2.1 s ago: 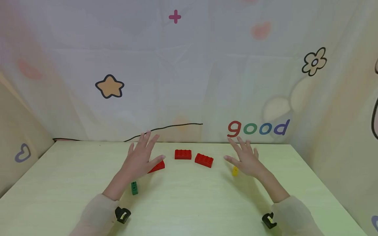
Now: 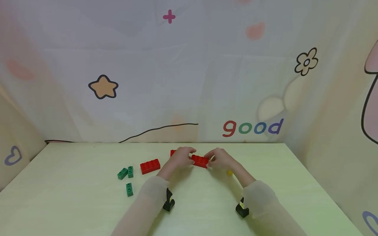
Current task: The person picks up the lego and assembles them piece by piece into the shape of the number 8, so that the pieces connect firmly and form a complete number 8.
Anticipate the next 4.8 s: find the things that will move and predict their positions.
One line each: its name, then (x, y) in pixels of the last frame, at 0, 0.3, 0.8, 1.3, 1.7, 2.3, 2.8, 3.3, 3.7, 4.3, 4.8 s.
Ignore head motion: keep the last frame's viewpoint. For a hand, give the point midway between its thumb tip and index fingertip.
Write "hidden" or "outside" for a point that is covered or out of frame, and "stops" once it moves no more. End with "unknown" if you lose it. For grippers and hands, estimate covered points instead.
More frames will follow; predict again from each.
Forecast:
large red lego brick: (200, 161) (198, 163) (193, 172) (190, 174) stops
small yellow lego brick: (230, 173) (230, 173) (230, 173) (230, 173) (230, 173) (229, 170) (220, 168) (202, 168) (198, 170) stops
left hand: (197, 154) (195, 157) (190, 166) (186, 169) stops
right hand: (206, 158) (205, 160) (201, 166) (205, 163) (226, 161) (228, 166) (220, 163) (203, 163) (199, 165) stops

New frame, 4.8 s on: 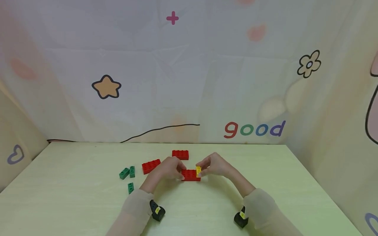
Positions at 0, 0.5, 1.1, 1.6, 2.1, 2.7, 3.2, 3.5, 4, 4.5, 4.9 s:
small green lego brick: (131, 188) (131, 188) (131, 188) (131, 188) (131, 190) (133, 188) (156, 176) (168, 170) (183, 170) stops
left hand: (188, 170) (187, 169) (162, 171) (144, 179) (140, 183) (142, 183) (162, 171) (173, 165) (186, 165) stops

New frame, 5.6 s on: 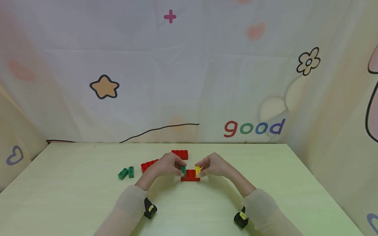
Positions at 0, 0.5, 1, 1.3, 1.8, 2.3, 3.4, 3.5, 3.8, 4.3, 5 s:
large red lego brick: (149, 165) (149, 165) (149, 165) (149, 165) (149, 165) (153, 166) (173, 162) (179, 162) (187, 163) (192, 164) (193, 166)
left hand: (187, 167) (188, 166) (179, 163) (167, 160) (156, 159) (154, 163) (173, 159) (178, 159) (185, 160) (191, 160) (189, 161)

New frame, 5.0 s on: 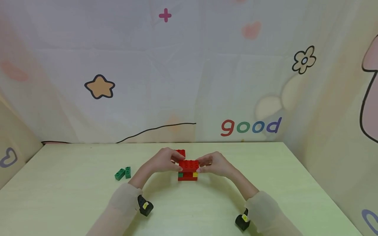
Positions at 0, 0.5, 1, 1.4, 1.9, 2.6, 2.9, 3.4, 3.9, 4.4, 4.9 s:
left hand: (186, 160) (185, 161) (185, 162) (185, 163) (185, 162) (183, 161) (165, 158) (138, 161) (128, 168) (128, 170) (128, 171)

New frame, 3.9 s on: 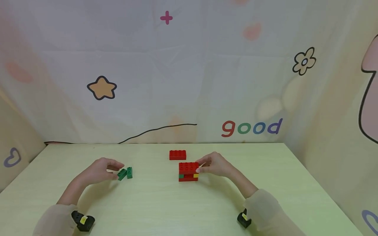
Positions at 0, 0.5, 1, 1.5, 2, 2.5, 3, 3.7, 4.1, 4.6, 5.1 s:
small green lego brick: (122, 174) (122, 174) (121, 175) (140, 164) (174, 162) (194, 159) (196, 161) stops
left hand: (129, 169) (129, 170) (129, 172) (147, 161) (178, 159) (199, 158) (201, 159) (199, 161) (201, 162) (200, 161) (182, 155)

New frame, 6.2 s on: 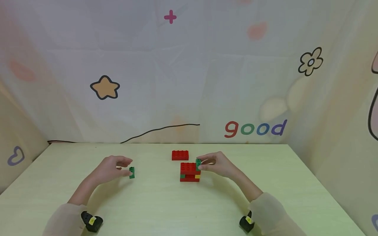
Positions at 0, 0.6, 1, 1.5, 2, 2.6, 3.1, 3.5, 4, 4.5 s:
small green lego brick: (132, 172) (132, 172) (135, 171) (154, 168) (175, 164) (183, 164) stops
left hand: (138, 163) (139, 169) (142, 167) (159, 164) (179, 160) (188, 160) stops
right hand: (199, 160) (199, 161) (199, 161) (199, 161) (199, 161) (199, 161) (199, 161) (199, 161) (199, 161) (198, 151)

